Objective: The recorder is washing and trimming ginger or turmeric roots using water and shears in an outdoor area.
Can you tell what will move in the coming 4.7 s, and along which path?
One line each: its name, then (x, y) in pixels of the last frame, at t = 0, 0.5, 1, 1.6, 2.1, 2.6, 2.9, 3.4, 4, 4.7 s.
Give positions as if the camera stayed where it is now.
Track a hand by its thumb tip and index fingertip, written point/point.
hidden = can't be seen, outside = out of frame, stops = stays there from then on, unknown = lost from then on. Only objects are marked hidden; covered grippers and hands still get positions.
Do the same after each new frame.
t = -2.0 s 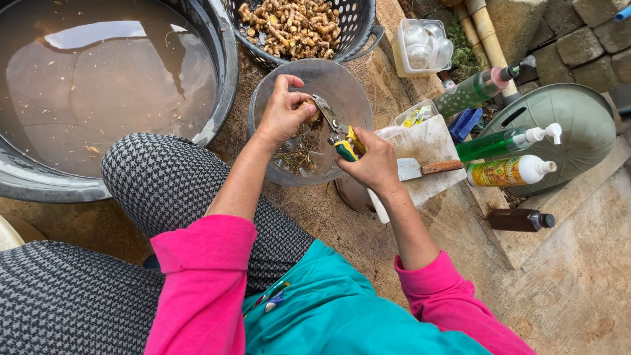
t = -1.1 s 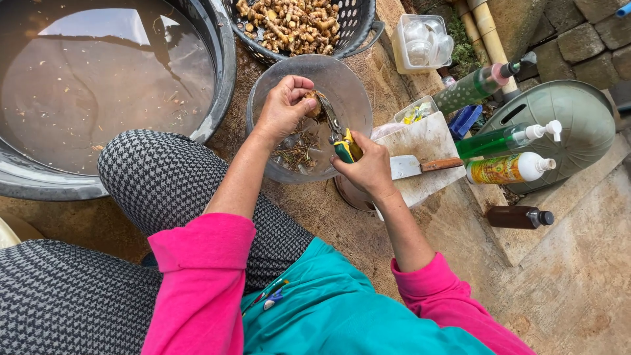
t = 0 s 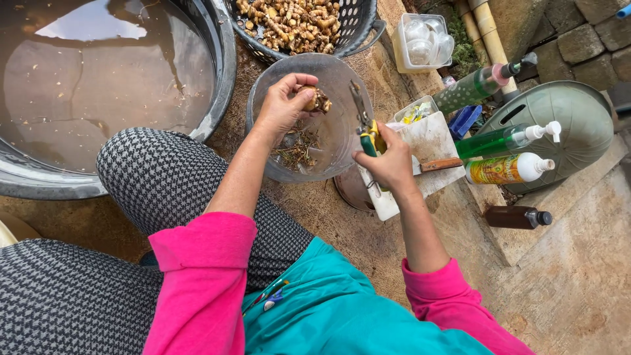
pruning shears with green and yellow handles: (366, 128) (337, 141) (331, 127) (347, 144) (371, 129) (382, 128) (392, 134) (405, 140) (399, 143) (406, 134)
round ginger chunk with a knobby end: (317, 102) (304, 85) (309, 87) (306, 86) hidden hidden hidden hidden hidden hidden
left hand: (312, 91)/(314, 79) (291, 79)/(297, 74) (299, 82)/(302, 81) (301, 86)/(297, 79) (311, 121)/(357, 109) (285, 117)/(292, 99) (333, 17)/outside (100, 62)/(96, 47) (156, 116)/(148, 99) (140, 76)/(146, 76)
right hand: (355, 155)/(374, 120) (330, 166)/(349, 136) (326, 151)/(347, 120) (339, 173)/(347, 145) (376, 156)/(384, 111) (377, 161)/(400, 116) (377, 161)/(406, 122) (380, 158)/(414, 130) (380, 157)/(408, 126) (381, 152)/(418, 119)

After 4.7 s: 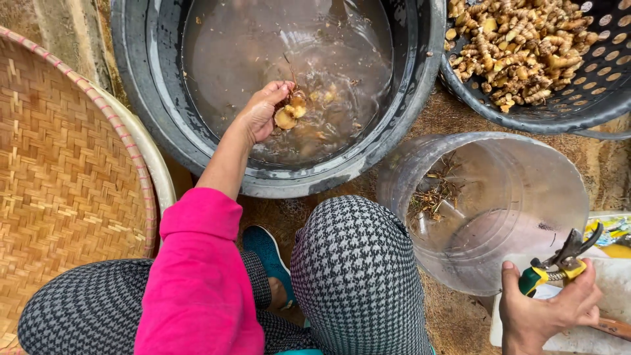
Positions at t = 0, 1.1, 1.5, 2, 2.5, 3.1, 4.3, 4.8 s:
pruning shears with green and yellow handles: (552, 269) (543, 310) (548, 319) (538, 280) (521, 273) (506, 265) (499, 265) (522, 270)
ginger chunk with stringy roots: (295, 103) outside outside (528, 214) (509, 206) (497, 202) (488, 198) (496, 199)
pale yellow cut ginger piece: (284, 118) (308, 52) hidden hidden hidden hidden hidden hidden
left hand: (287, 85)/(293, 83) outside outside (526, 217)/(531, 196) (505, 208)/(503, 199) (504, 203)/(502, 197) (491, 195)/(493, 196) (496, 201)/(497, 197)
right hand: (502, 268)/(582, 263) (494, 319)/(575, 301) (500, 326)/(572, 303) (502, 305)/(562, 278) (487, 297)/(535, 266) (488, 287)/(532, 268) (483, 284)/(529, 271) (490, 287)/(530, 266)

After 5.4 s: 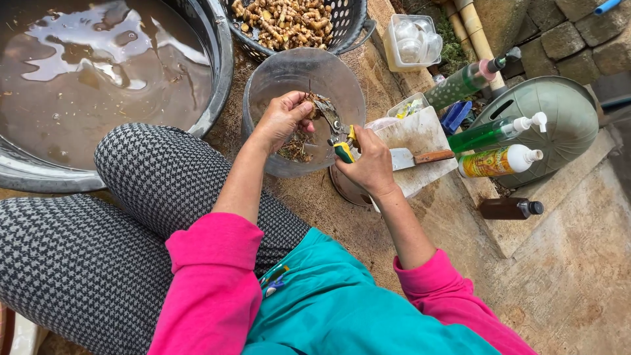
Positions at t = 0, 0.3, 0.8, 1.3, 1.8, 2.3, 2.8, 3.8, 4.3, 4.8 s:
pruning shears with green and yellow handles: (341, 139) (347, 133) (342, 134) (339, 138) (346, 137) (343, 136) (347, 138) (335, 133) (328, 129) (337, 130)
ginger chunk with stringy roots: (314, 105) (314, 107) (311, 103) (308, 108) (309, 105) (311, 109) (307, 98) stops
left hand: (311, 103)/(316, 103) (314, 106)/(318, 103) (311, 105)/(311, 99) (311, 108)/(313, 102) (312, 106)/(315, 101) (315, 110)/(317, 104) (301, 93)/(304, 95) (300, 91)/(297, 74) (305, 98)/(303, 82) (305, 96)/(301, 80)
right hand: (338, 156)/(352, 128) (338, 154)/(349, 131) (340, 156)/(354, 120) (339, 156)/(349, 134) (342, 158)/(354, 123) (342, 157)/(351, 133) (342, 157)/(360, 124) (330, 152)/(348, 122) (322, 148)/(338, 121) (334, 150)/(350, 117)

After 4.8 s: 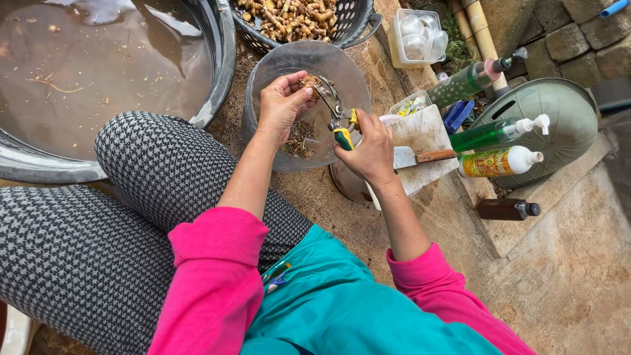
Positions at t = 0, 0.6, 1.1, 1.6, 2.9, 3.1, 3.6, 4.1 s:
pruning shears with green and yellow handles: (341, 124) (340, 127) (342, 125) (348, 125) (339, 130) (340, 129) (370, 155) (386, 127)
ginger chunk with stringy roots: (310, 87) (309, 88) (310, 90) (309, 90) (306, 99) (306, 97) (290, 86) outside
left hand: (310, 88)/(306, 72) (311, 88)/(305, 70) (314, 93)/(312, 73) (313, 93)/(308, 79) (312, 100)/(294, 81) (311, 99)/(293, 78) (287, 87)/(273, 71) outside
right hand: (338, 145)/(355, 111) (333, 145)/(346, 127) (339, 146)/(354, 113) (334, 146)/(348, 125) (338, 149)/(351, 125) (337, 148)/(352, 135) (389, 141)/(340, 154) (414, 130)/(361, 129)

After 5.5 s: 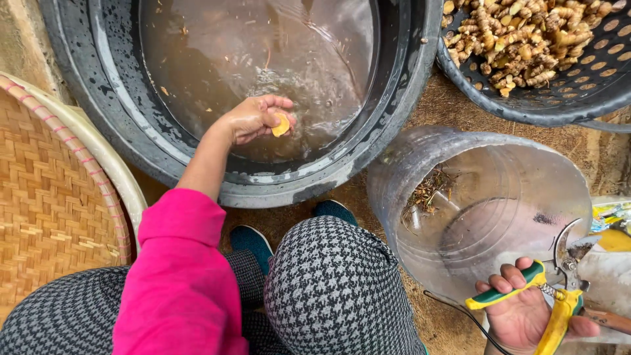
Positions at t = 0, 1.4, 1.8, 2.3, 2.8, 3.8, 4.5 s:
pruning shears with green and yellow handles: (552, 286) (498, 262) (491, 267) (523, 306) outside (297, 82) (188, 122)
small flat yellow ginger slice: (280, 125) (429, 178) (437, 183) (499, 91) outside stops
left hand: (282, 129)/(291, 116) (477, 200)/(481, 201) (485, 200)/(485, 200) (528, 96)/(524, 94) (571, 88)/(550, 72) (316, 144)/(313, 93) (200, 188)/(211, 118)
right hand: (592, 335)/(523, 275) (466, 282)/(533, 246) (468, 283)/(512, 263) (484, 323)/(535, 288) (584, 314)/(623, 270) (456, 108)/(443, 107) (463, 102)/(438, 101)

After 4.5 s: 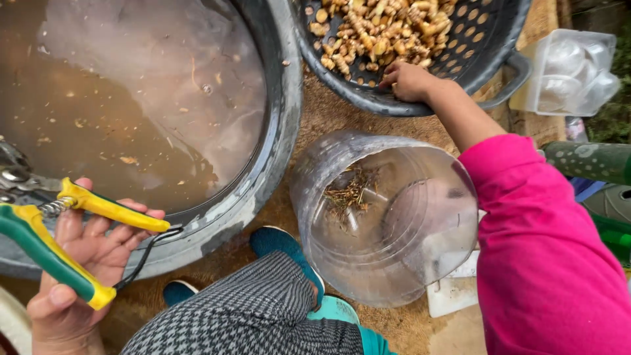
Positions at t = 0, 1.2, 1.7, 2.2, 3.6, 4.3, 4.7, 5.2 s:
pruning shears with green and yellow handles: (44, 205) hidden (335, 79) (403, 91) (431, 115) (521, 236) (479, 214) (473, 228)
smooth tan ginger chunk: hidden hidden hidden hidden (218, 100) (478, 24) (436, 85) (460, 87)
right hand: (400, 90)/(376, 92) (398, 158)/(396, 123) (336, 199)/(221, 93) (363, 158)/(356, 86) (393, 195)/(365, 104) (459, 294)/(484, 205) (439, 252)/(469, 205) (433, 251)/(504, 218)

